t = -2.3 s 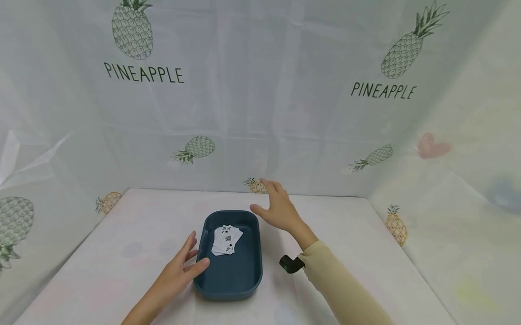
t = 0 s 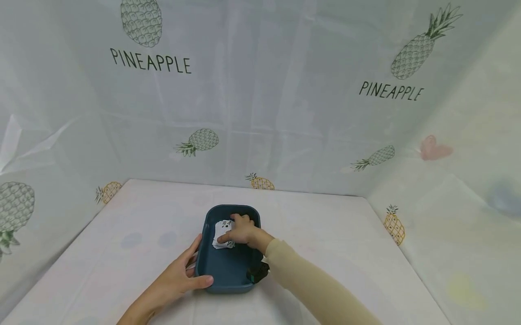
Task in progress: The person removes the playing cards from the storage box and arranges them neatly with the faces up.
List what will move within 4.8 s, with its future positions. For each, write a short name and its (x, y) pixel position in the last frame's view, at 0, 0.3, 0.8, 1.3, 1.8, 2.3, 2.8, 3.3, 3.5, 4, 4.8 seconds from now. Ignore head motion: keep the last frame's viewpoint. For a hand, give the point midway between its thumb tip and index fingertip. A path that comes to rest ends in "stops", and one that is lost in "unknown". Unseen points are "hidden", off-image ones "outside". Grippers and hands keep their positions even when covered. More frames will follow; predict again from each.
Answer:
ace of spades card: (225, 233) (224, 233) (224, 234) (225, 234) (228, 230) (240, 219) (273, 213) (281, 225) (282, 227) (279, 229) (277, 229)
right hand: (224, 230) (222, 235) (223, 239) (222, 237) (223, 234) (235, 222) (268, 215) (280, 227) (279, 230) (276, 234) (275, 234)

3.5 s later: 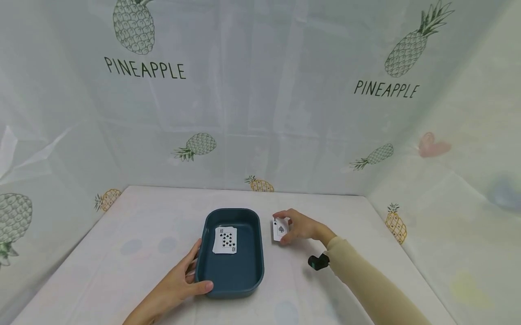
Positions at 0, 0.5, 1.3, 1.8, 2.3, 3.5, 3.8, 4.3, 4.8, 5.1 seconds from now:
right hand: (278, 232) (276, 236) (274, 236) (275, 231) (251, 213) (219, 237) (221, 240) (221, 241) (224, 243) (224, 243)

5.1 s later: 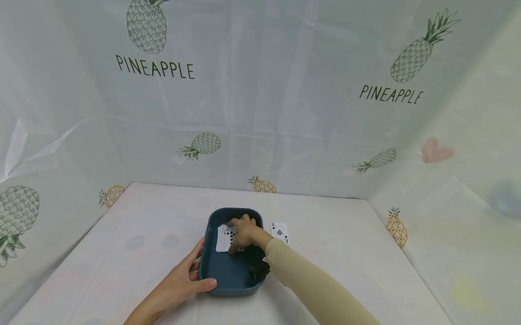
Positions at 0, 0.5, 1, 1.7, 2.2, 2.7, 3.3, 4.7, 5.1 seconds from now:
ten of spades card: (231, 237) (235, 228) (255, 217) (295, 224) (297, 232) (296, 232) (296, 232) hidden (297, 233)
right hand: (228, 242) (230, 232) (251, 221) (292, 227) (295, 235) (294, 238) (294, 238) (240, 214) (226, 226)

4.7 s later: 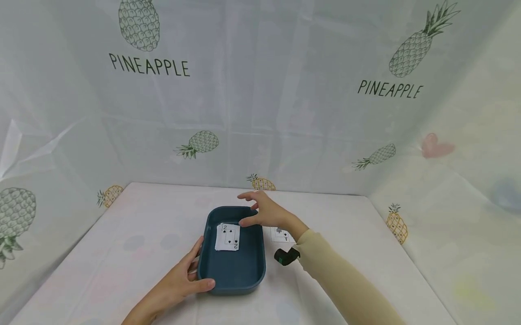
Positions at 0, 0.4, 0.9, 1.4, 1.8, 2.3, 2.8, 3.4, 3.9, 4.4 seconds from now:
two of spades card: (230, 237) (230, 237) (230, 237) (227, 235) (228, 234) (227, 233) (230, 228) (257, 215) (288, 210) (309, 218)
right hand: (238, 212) (224, 225) (223, 231) (223, 237) (225, 240) (225, 236) (227, 232) (253, 216) (286, 212) (309, 222)

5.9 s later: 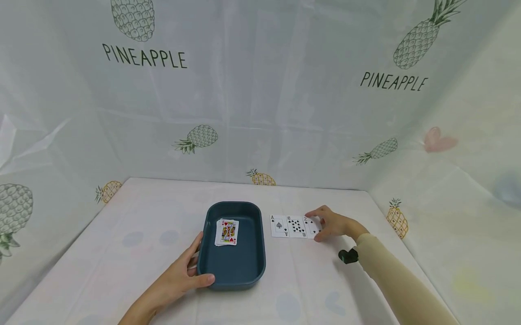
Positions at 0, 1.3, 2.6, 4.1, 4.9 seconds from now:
right hand: (314, 232) (308, 220) (222, 226) (225, 237) (226, 230)

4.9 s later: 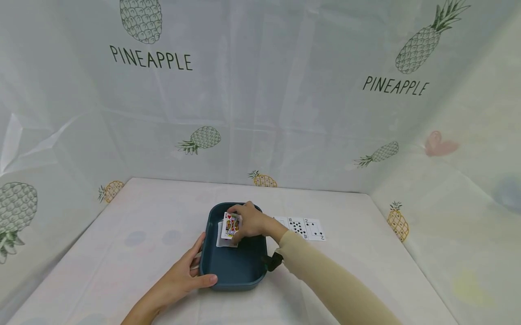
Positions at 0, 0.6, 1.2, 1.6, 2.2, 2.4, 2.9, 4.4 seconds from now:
king of hearts card: (232, 226) (260, 215) (304, 212) (323, 220) (331, 228) stops
right hand: (228, 230) (257, 219) (304, 216) (323, 224) (333, 234) stops

